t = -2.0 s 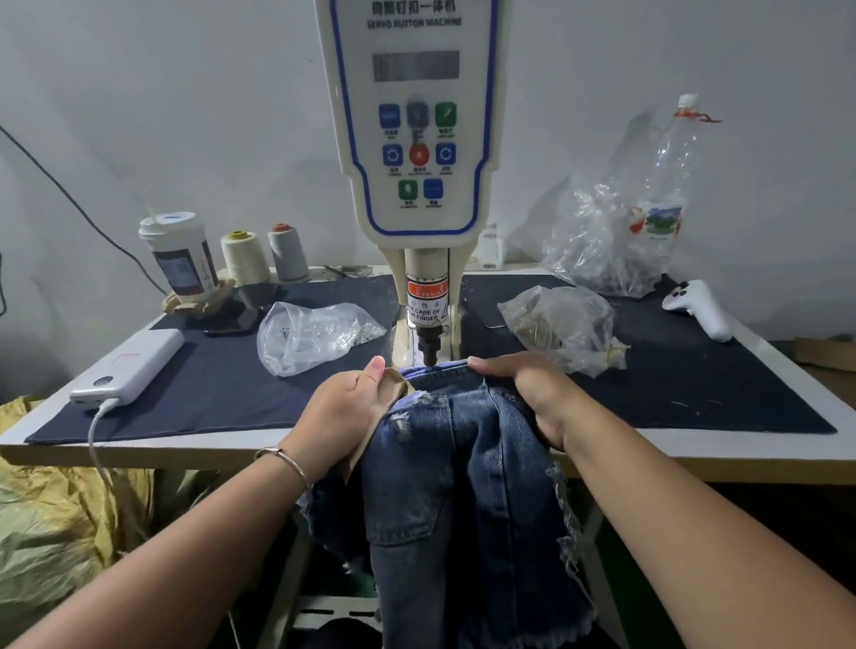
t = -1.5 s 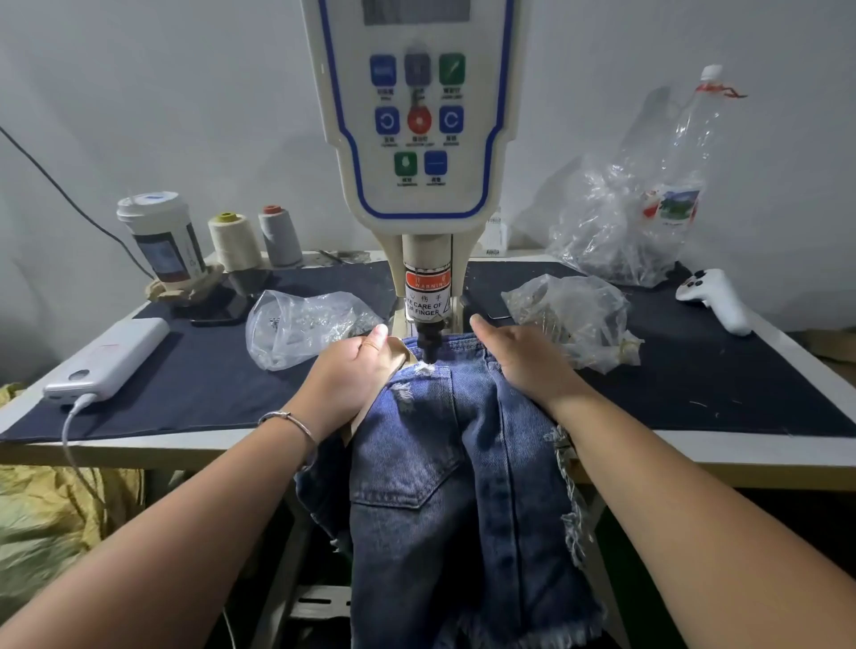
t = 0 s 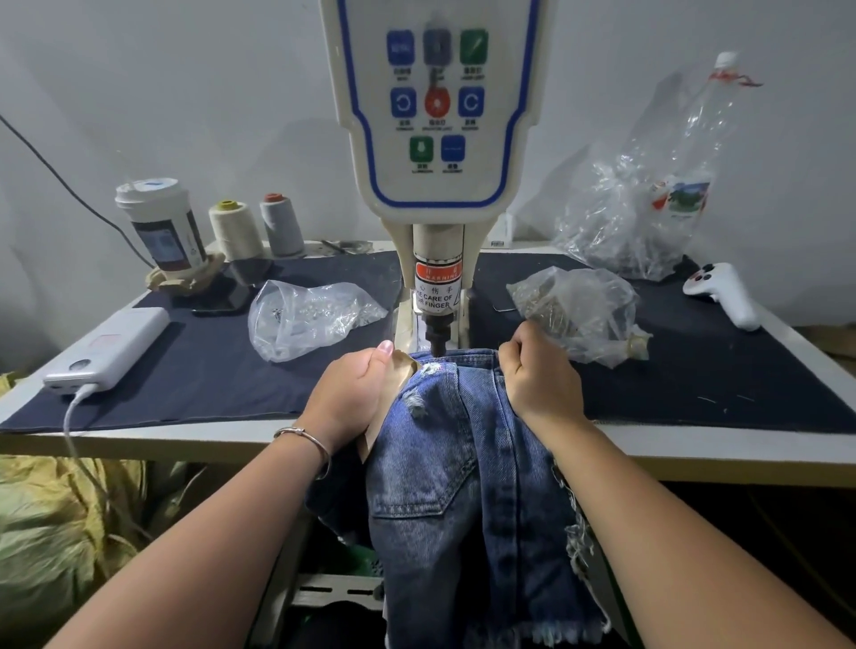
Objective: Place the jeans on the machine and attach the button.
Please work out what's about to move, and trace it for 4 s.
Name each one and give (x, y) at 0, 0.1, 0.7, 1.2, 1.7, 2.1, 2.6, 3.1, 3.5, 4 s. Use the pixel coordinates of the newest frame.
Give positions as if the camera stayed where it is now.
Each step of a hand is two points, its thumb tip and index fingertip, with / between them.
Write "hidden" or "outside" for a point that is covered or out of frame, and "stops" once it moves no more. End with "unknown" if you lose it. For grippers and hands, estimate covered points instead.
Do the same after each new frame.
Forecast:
blue denim shorts: (461, 488) (460, 489) (460, 487) (459, 484) (462, 482) (411, 503) (421, 507) (436, 571) outside outside
left hand: (387, 340)/(369, 379) (386, 340)/(370, 380) (386, 340)/(369, 379) (385, 340)/(370, 378) (380, 319)/(368, 360) (389, 332)/(393, 378) (383, 348)/(388, 371) (357, 452)/(387, 444) (359, 572)/(387, 585) outside
right hand: (511, 336)/(518, 353) (512, 338)/(517, 354) (510, 338)/(518, 356) (510, 337)/(518, 355) (515, 300)/(517, 326) (482, 385)/(468, 411) (459, 395)/(450, 419) (463, 447)/(472, 434) outside outside

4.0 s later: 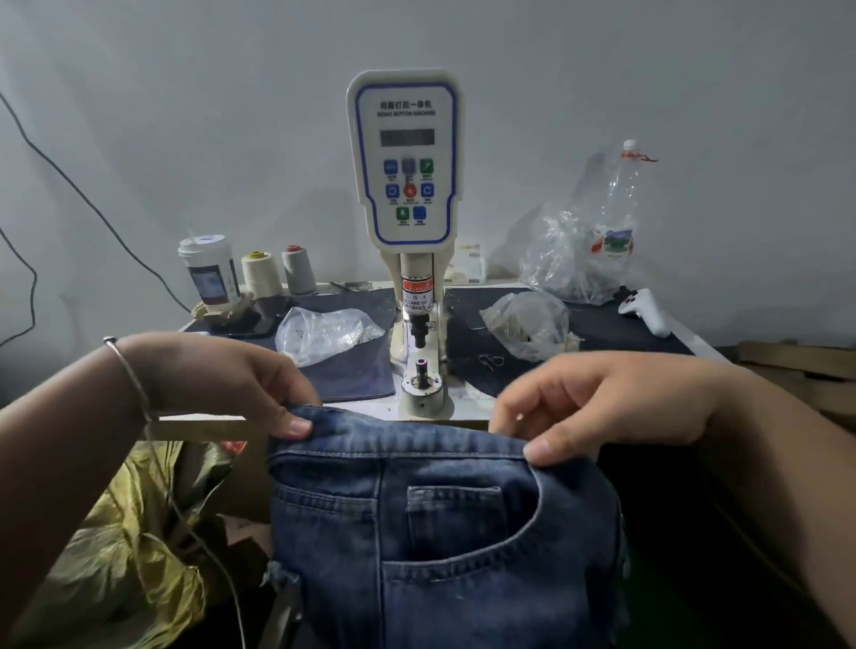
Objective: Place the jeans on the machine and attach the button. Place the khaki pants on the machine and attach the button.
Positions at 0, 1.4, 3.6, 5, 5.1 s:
blue denim shorts: (448, 535) (551, 503) outside hidden hidden
left hand: (298, 451)/(304, 460) (351, 486)/(318, 450) outside (528, 538)/(527, 546) (377, 497)/(379, 506)
right hand: (520, 460)/(491, 467) (744, 511)/(784, 480) unknown

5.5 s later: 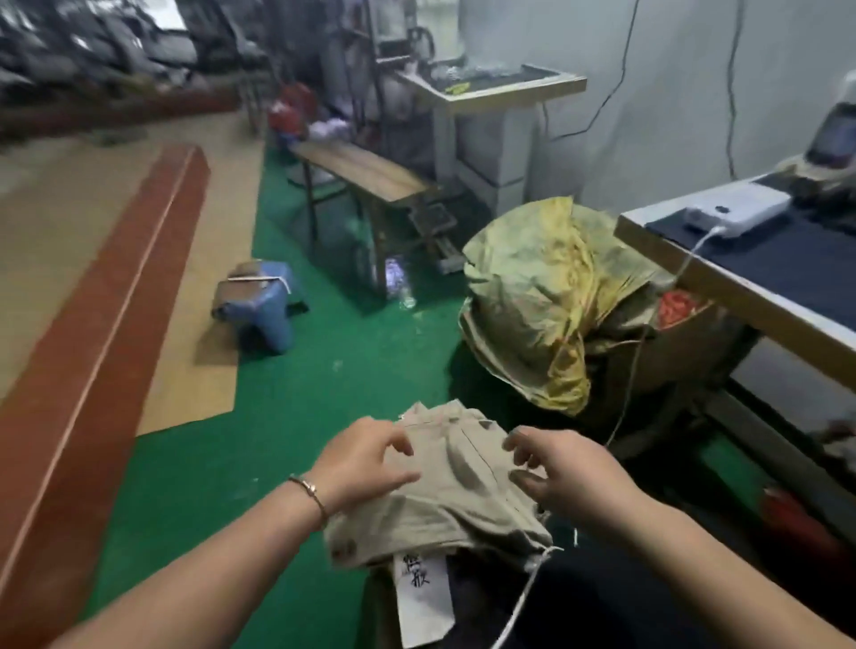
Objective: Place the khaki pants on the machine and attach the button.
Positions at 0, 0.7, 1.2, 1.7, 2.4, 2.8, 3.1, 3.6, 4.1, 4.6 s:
khaki shorts: (439, 492) (408, 457) (450, 366) (718, 362) outside outside outside (830, 379) (841, 413) (828, 426)
left hand: (420, 471)/(413, 453) (327, 465)/(347, 466) (454, 271)/(460, 255) (771, 171)/(785, 173) outside outside outside outside outside outside
right hand: (504, 467)/(498, 443) (453, 465)/(464, 466) (453, 330)/(438, 316) outside unknown

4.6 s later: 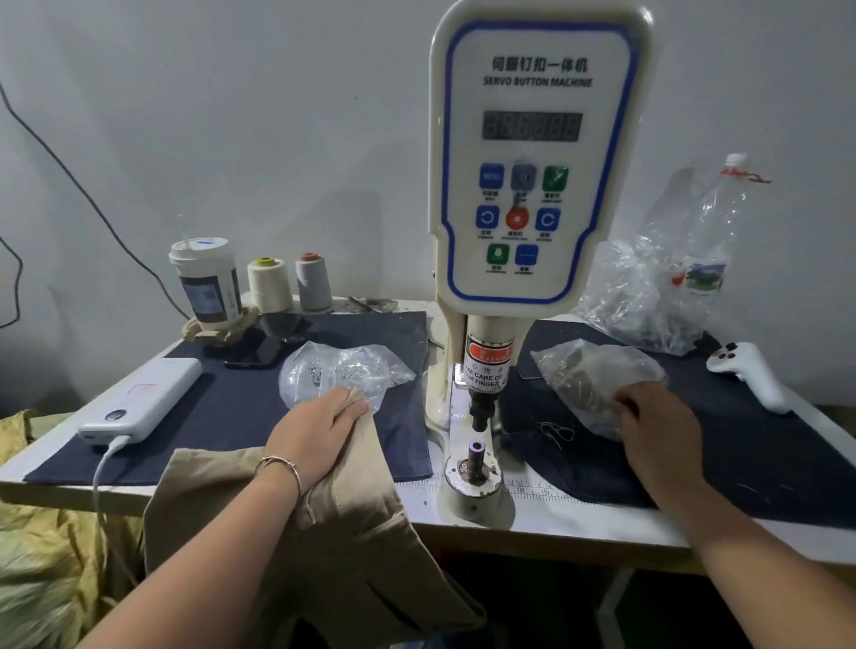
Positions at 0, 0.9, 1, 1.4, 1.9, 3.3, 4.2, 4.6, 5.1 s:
khaki shorts: (334, 542) (332, 536) (331, 537) (329, 538) (318, 546) (287, 541) (277, 540) (281, 542) (286, 558)
left hand: (359, 397)/(347, 420) (358, 396)/(344, 422) (358, 396)/(345, 421) (359, 396)/(349, 414) (330, 396)/(305, 426) (311, 411)/(279, 438) (311, 410)/(281, 438) (310, 410)/(281, 439) (303, 420)/(290, 441)
right hand: (623, 404)/(619, 410) (482, 436)/(484, 443) (483, 433)/(490, 444) (479, 439)/(487, 444) (487, 436)/(485, 438) (336, 368)/(338, 355) (329, 371)/(337, 349) (323, 357)/(329, 350) (315, 378)/(323, 389)

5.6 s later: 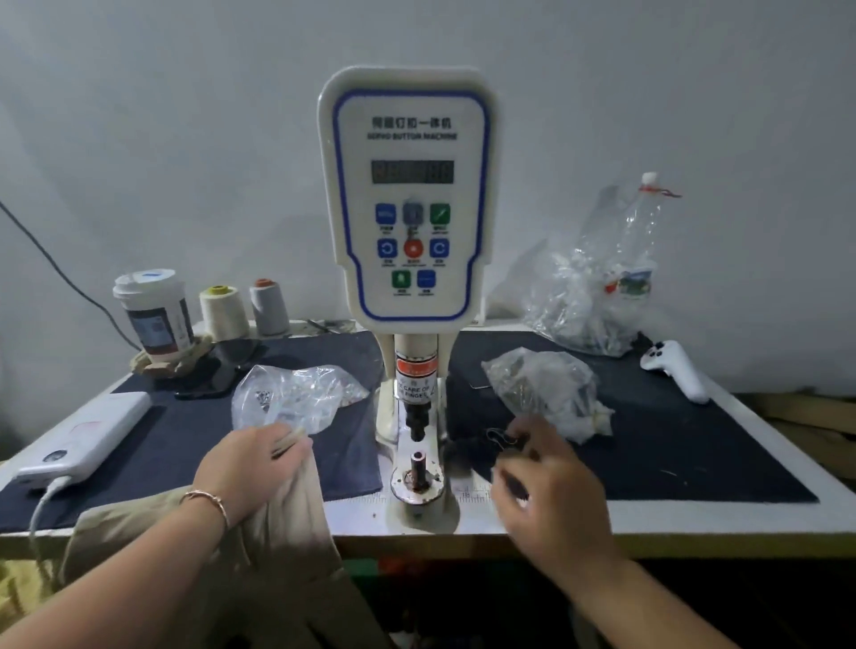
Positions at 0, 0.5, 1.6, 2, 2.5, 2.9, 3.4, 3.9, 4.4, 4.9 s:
khaki shorts: (261, 575) (263, 597) (265, 588) (262, 588) (263, 587) (262, 588) (266, 626) outside outside (480, 621)
small metal button tack: hidden hidden (473, 439) (415, 451) (413, 452) (418, 458) stops
left hand: (302, 436)/(274, 464) (306, 436)/(276, 470) (307, 434)/(278, 469) (306, 433)/(277, 468) (305, 435)/(273, 468) (306, 434)/(279, 469) (321, 452)/(331, 481) (330, 464)/(355, 488) outside/(448, 559) (380, 607)/(406, 569)
right hand: (495, 481)/(509, 489) (535, 469)/(544, 472) (475, 439)/(478, 450) (416, 455)/(419, 452) (415, 457)/(427, 448) (441, 442)/(442, 440) (355, 633)/(362, 570) outside (428, 640)/(376, 594) (495, 483)/(465, 484)

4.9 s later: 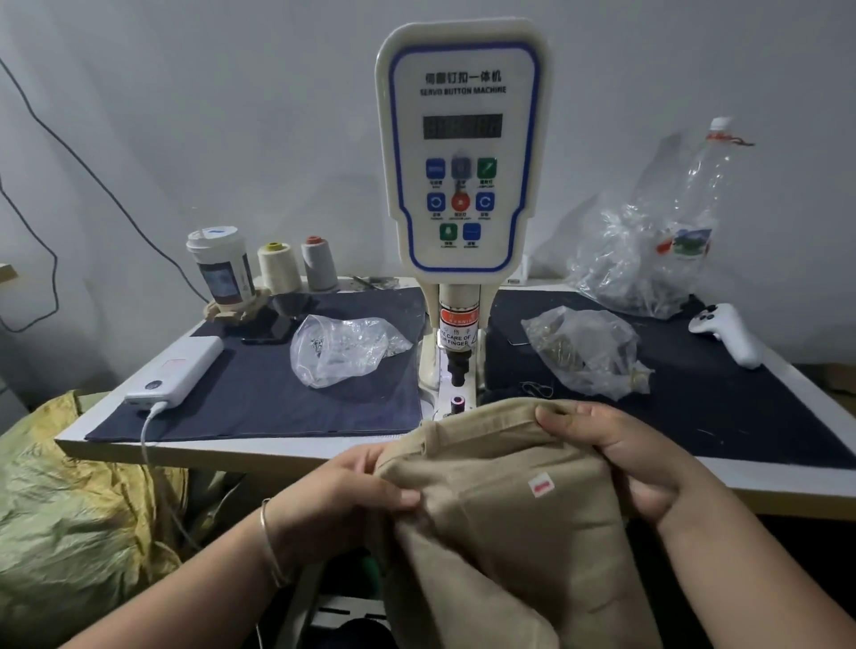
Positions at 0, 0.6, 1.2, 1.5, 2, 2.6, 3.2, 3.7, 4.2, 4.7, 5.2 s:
khaki shorts: (508, 535) (472, 489) (482, 490) (488, 497) (483, 504) (484, 508) (483, 503) (482, 503) (438, 505) (430, 513) (439, 553)
left hand: (423, 515)/(445, 491) (416, 367)/(405, 411) (425, 381)/(406, 405) (426, 381)/(413, 411) (418, 391)/(416, 396) (416, 394)/(416, 399) (416, 396)/(415, 399) (414, 389)/(417, 395) (390, 380)/(409, 389) (378, 392)/(376, 421) (409, 476)/(405, 466)
right hand: (528, 423)/(500, 424) (507, 359)/(506, 384) (523, 365)/(551, 403) (527, 369)/(552, 407) (525, 377)/(543, 403) (536, 377)/(547, 398) (537, 378)/(546, 400) (537, 372)/(547, 408) (490, 403)/(482, 425) (494, 405)/(490, 398) (431, 483)/(412, 471)

